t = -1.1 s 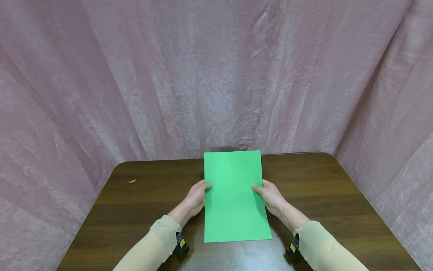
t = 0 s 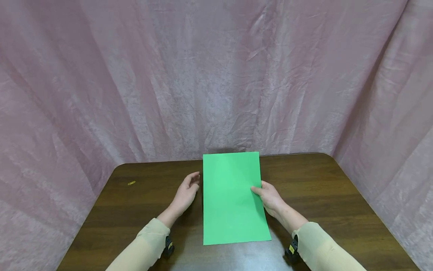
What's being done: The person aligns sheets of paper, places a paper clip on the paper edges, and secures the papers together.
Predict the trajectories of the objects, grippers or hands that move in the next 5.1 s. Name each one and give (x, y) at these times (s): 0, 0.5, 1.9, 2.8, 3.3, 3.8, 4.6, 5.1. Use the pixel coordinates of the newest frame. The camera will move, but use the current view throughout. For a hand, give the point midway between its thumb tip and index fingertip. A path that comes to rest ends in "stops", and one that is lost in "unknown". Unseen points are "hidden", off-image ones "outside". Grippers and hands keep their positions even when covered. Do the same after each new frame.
yellow paper clip: (132, 183) (132, 183) (132, 183) hidden hidden (138, 183) (157, 184) (176, 187)
left hand: (196, 177) (178, 178) (136, 187) unknown

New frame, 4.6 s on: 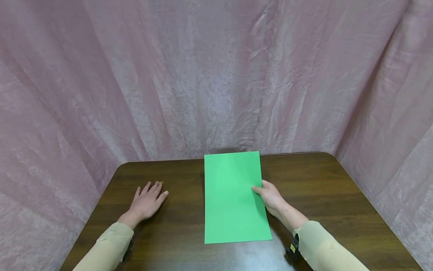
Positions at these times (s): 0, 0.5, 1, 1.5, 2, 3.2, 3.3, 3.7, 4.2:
yellow paper clip: (160, 183) (178, 186) (187, 189) stops
left hand: (164, 187) (180, 193) (188, 197) (183, 190) (184, 186) (185, 190) stops

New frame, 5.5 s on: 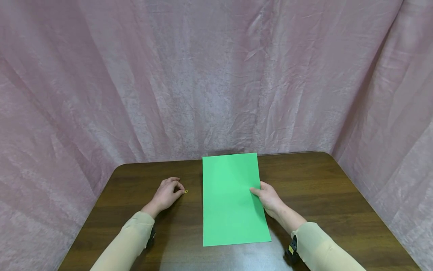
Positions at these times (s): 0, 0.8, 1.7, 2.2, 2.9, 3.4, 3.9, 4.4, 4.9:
yellow paper clip: (185, 191) (184, 192) (184, 192) (185, 192) (184, 192) (184, 186) (185, 178) stops

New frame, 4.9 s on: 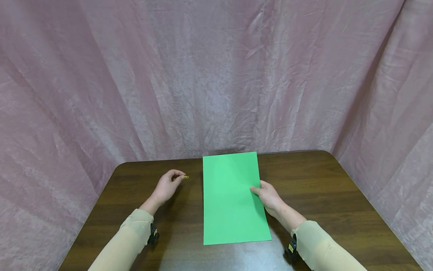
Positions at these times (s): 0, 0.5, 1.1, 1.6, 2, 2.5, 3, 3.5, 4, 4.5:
yellow paper clip: (185, 177) (185, 177) (184, 173) (184, 168) (184, 164) (185, 160) (189, 160) (193, 159) stops
left hand: (182, 175) (181, 174) (181, 171) (180, 166) (180, 162) (181, 158) (184, 158) (188, 157) stops

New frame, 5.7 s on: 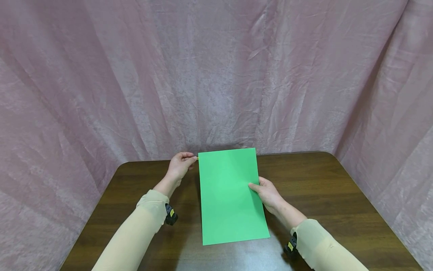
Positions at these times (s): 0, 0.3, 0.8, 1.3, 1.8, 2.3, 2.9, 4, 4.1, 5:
yellow paper clip: (198, 158) (197, 158) (198, 159) (198, 158) (198, 159) (198, 160) (206, 162) (198, 160) (199, 160) (202, 157)
left hand: (193, 156) (193, 156) (194, 157) (194, 157) (194, 157) (195, 158) (201, 158) (194, 157) (194, 156) (192, 169)

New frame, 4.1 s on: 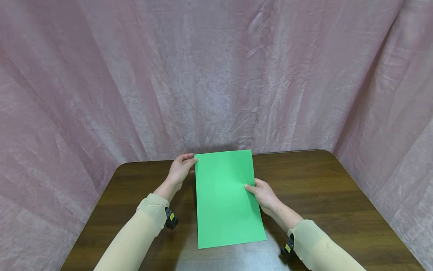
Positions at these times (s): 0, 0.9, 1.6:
left hand: (192, 156) (190, 169) (208, 189)

